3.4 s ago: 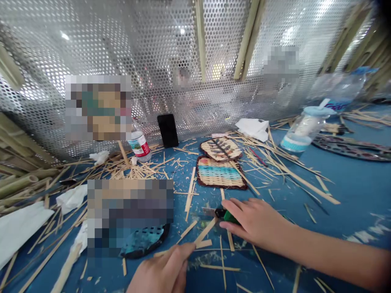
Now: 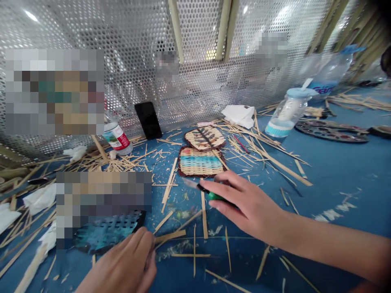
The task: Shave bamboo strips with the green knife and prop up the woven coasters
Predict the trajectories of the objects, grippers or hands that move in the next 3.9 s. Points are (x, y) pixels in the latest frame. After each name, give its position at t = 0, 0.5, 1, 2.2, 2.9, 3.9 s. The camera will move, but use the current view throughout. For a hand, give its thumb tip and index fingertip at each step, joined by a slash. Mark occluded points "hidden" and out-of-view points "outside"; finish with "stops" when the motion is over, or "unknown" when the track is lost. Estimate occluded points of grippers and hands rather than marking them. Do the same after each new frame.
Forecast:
green utility knife: (210, 193) (214, 200) (215, 206) (230, 162) (223, 182) (264, 150)
flat bamboo strip: hidden (189, 213) (186, 204) (186, 195) (185, 193) (206, 213)
right hand: (215, 204)/(200, 187) (210, 206)/(198, 189) (211, 215)/(201, 191) (220, 171)/(224, 161) (216, 189)/(217, 178) (230, 166)/(233, 170)

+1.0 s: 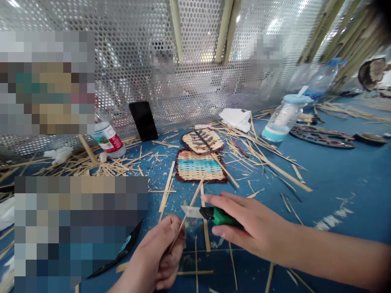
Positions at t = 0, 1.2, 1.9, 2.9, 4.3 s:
green utility knife: (219, 216) (231, 169) (225, 190) (263, 154) (263, 154)
flat bamboo strip: (187, 214) (188, 205) (186, 202) (210, 225) (217, 238)
leaf-patterned woven coaster with handle: (203, 141) (203, 141) (203, 141) (201, 143) (209, 115)
left hand: (180, 221)/(181, 240) (182, 219)/(177, 233) (182, 220)/(178, 230) (193, 238)/(192, 246) (195, 249)/(198, 255)
right hand: (216, 228)/(203, 200) (224, 177)/(227, 167) (220, 198)/(220, 185) (231, 171)/(234, 175) (272, 134)/(263, 128)

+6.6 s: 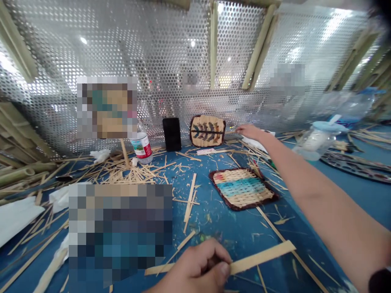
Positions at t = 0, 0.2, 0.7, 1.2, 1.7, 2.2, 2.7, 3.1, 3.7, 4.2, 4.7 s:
flat bamboo strip: (255, 260) (262, 270) (268, 280) (268, 284) (268, 281) (266, 276) (269, 279) (269, 280) (269, 283) stops
blue-striped woven coaster with handle: (243, 187) (243, 187) (243, 187) (243, 187) (248, 191) (245, 187) (249, 139) (245, 152) (247, 161) (228, 197) (240, 167)
left hand: (231, 264)/(225, 273) (238, 275)/(229, 282) (241, 279)/(239, 292) (242, 287)/outside (242, 283)/outside (242, 281)/(238, 291) (242, 282)/(240, 292) (242, 282)/outside (242, 282)/outside (242, 282)/outside (242, 284)/outside
right hand: (232, 130)/(232, 126) (239, 138)/(242, 141) (280, 219)/(291, 222) (310, 232)/(318, 240) (316, 248)/(312, 244) (308, 228)/(310, 230) (319, 171)/(317, 173) (291, 177)/(291, 181) (293, 179)/(291, 186) (280, 195)/(279, 198) (293, 173)/(294, 174)

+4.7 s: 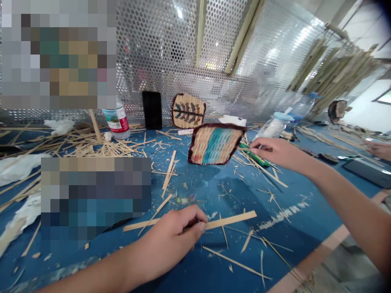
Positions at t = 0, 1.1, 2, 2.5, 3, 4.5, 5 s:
flat bamboo strip: (226, 221) (227, 222) (226, 227) (223, 224) (226, 225) (230, 223) (228, 230)
blue-striped woven coaster with handle: (215, 144) (187, 112) (181, 112) stops
dark blue-purple woven coaster: (99, 202) (99, 202) (90, 201) (83, 208) hidden (190, 113) (190, 113)
left hand: (206, 224)/(205, 234) (204, 229)/(205, 234) stops
right hand: (253, 149)/(254, 150) (207, 113)/(206, 115) (128, 165)/(130, 153) (123, 161)/(113, 155) unknown

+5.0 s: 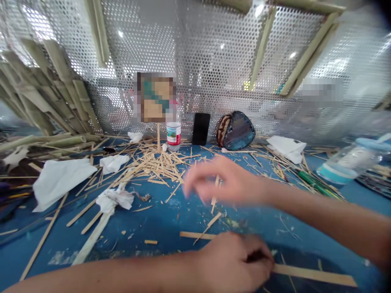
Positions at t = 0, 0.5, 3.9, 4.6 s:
flat bamboo strip: (305, 274) hidden (288, 267) (307, 273)
large woven fan with green diagonal pattern: (156, 98) (152, 95) hidden (231, 115)
left hand: (269, 259)/(269, 260) (276, 281)/(284, 270) (269, 264)/(270, 271) (272, 266)/(272, 273)
right hand: (174, 155)/(171, 155) (143, 138)/(146, 138) unknown

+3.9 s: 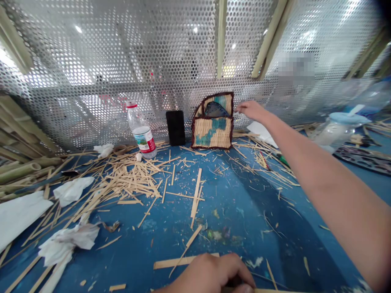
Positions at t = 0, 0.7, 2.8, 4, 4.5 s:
flat bamboo strip: (272, 291) outside outside outside outside
blue-striped woven coaster with handle: (212, 133) (211, 132) hidden hidden (216, 122)

